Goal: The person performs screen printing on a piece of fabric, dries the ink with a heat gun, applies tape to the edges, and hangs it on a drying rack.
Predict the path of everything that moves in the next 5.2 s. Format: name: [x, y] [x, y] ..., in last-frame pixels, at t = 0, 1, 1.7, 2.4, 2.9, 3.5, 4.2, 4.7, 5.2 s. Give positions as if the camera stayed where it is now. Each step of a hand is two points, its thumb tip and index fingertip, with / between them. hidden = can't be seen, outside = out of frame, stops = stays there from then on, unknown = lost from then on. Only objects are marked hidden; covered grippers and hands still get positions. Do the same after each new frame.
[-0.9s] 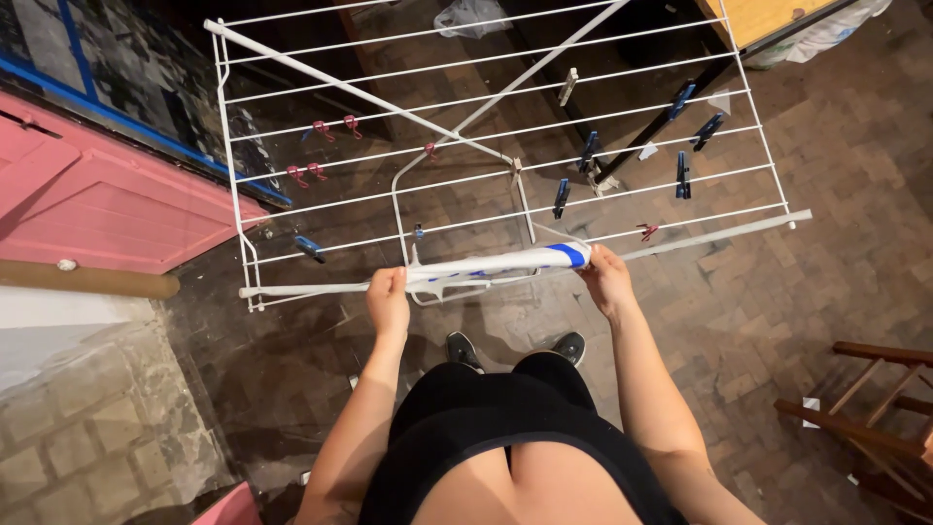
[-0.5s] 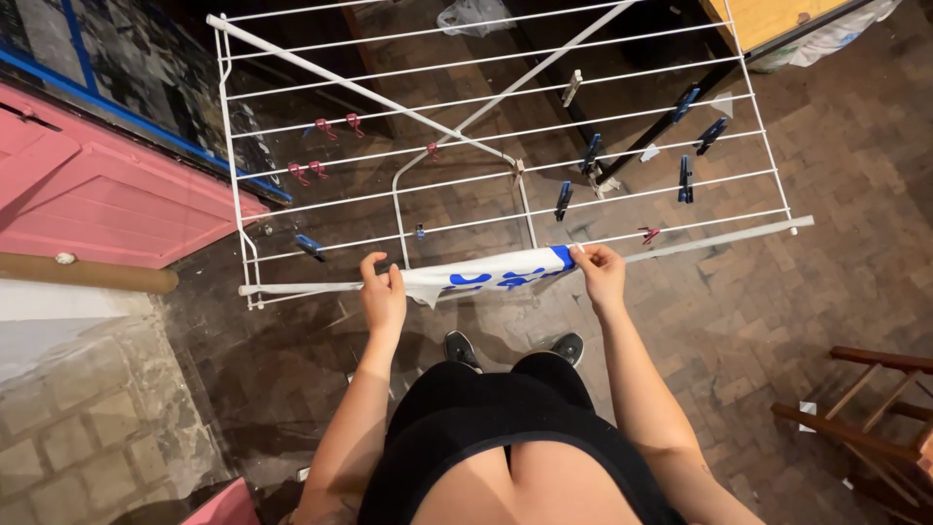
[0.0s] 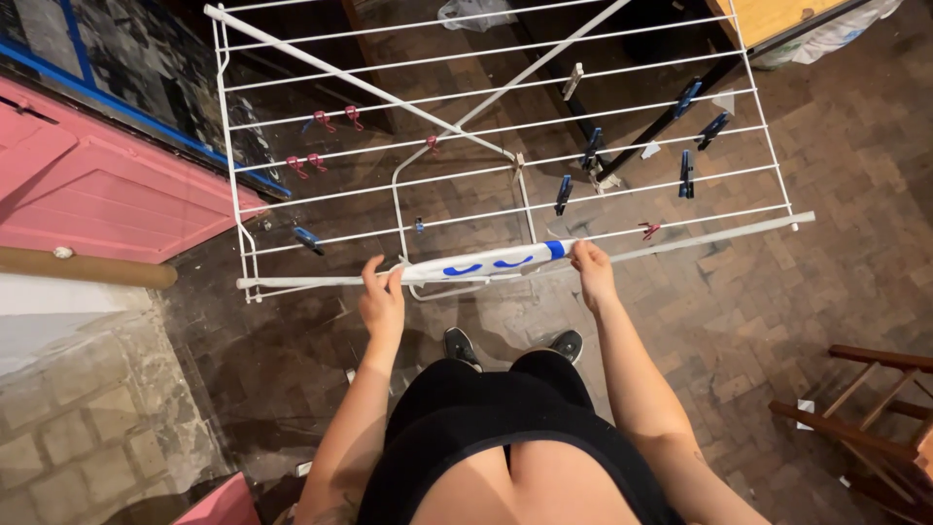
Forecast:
left hand: [397, 271]/[380, 258] [420, 315]/[410, 302] [690, 398]/[687, 386] [913, 227]/[916, 219] outside outside outside outside outside
right hand: [576, 241]/[570, 249] [570, 297]/[570, 296] outside outside outside outside outside outside outside

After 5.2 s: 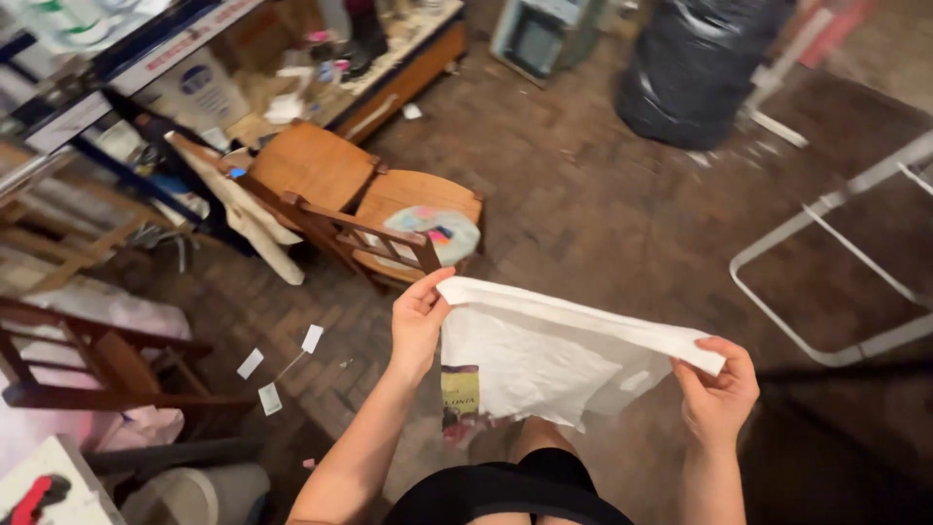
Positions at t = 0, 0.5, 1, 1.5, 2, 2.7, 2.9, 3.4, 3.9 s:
plain white squarish fabric piece: [554, 354] [551, 80] outside outside outside outside outside outside outside
left hand: [457, 293]/[452, 271] [438, 92]/[444, 91] outside outside outside outside outside outside outside
right hand: [675, 359]/[701, 347] [628, 31]/[625, 29] outside outside outside outside outside outside outside

